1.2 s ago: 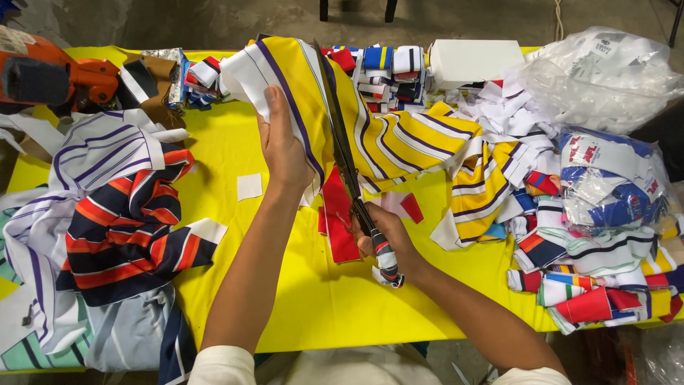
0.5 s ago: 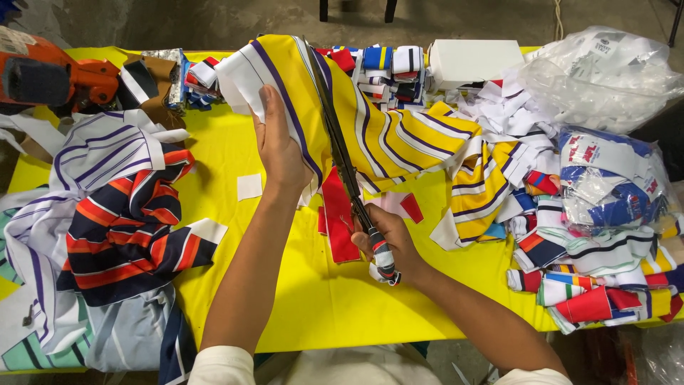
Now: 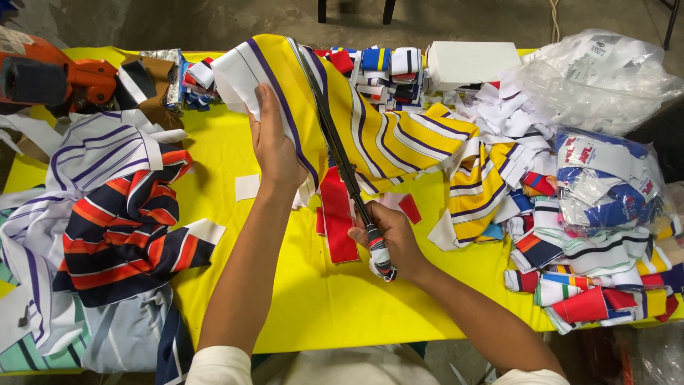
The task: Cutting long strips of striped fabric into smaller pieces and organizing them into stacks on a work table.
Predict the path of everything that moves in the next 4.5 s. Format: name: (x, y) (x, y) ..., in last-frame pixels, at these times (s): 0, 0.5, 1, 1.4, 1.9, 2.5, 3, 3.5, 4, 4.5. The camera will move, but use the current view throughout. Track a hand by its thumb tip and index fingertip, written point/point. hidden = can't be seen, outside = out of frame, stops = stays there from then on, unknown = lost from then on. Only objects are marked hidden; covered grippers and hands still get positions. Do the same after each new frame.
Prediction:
large black scissors with cloth-wrapped handles: (349, 184) (375, 212) (376, 234) (376, 234) (376, 234) (376, 234) (376, 234) (376, 234) (377, 234) (384, 248)
yellow fabric with white and navy stripes: (356, 126) (349, 140) (361, 146) (350, 138) (382, 158) (375, 156) (381, 151) (379, 139) (399, 149) (398, 149)
left hand: (259, 97)/(270, 75) (242, 71)/(247, 61) (267, 111)/(248, 124) (246, 91)/(247, 71) (308, 149)/(290, 153) (273, 98)/(267, 107) (289, 111)/(303, 127) (258, 102)/(277, 114) (301, 124)/(308, 143) (304, 122)/(310, 138)
right hand: (351, 228)/(356, 230) (387, 261)/(399, 245) (413, 226)/(407, 201) (442, 123)/(444, 117) (456, 144)/(466, 144) (424, 134)/(424, 129) (455, 120)/(458, 111) (460, 116)/(465, 117) (426, 267)/(413, 237) (418, 271)/(410, 265)

